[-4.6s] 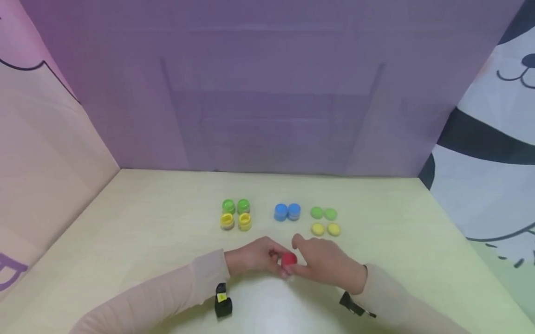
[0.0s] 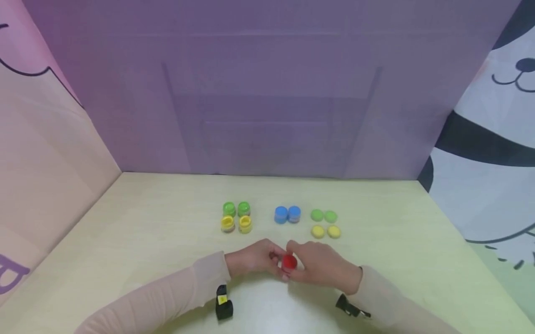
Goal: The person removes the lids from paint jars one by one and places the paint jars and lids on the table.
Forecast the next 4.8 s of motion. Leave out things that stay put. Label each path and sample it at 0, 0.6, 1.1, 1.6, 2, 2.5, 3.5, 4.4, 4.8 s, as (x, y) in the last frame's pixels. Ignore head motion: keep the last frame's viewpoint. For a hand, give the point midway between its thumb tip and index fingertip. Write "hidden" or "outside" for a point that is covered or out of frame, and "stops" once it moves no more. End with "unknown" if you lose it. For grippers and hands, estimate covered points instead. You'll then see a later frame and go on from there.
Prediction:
red paint jar: (288, 268) (288, 268) (288, 266) (286, 264) (284, 262) (267, 250) (246, 240) stops
red jar lid: (289, 262) (289, 263) (290, 261) (295, 253) (305, 247) (312, 247) (320, 246) stops
left hand: (293, 271) (293, 270) (292, 270) (292, 268) (288, 266) (272, 253) (250, 241) stops
right hand: (290, 266) (290, 267) (291, 268) (296, 256) (306, 249) (314, 250) (321, 248) (321, 243) (314, 235)

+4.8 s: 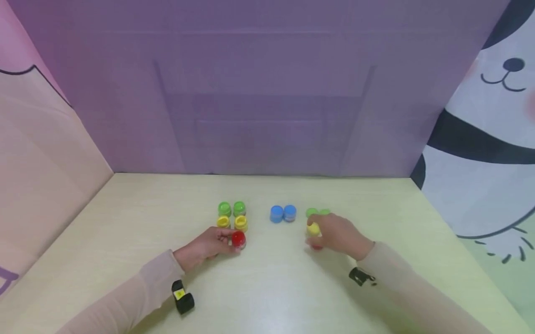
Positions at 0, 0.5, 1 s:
right hand: (310, 234) (303, 227) (298, 219)

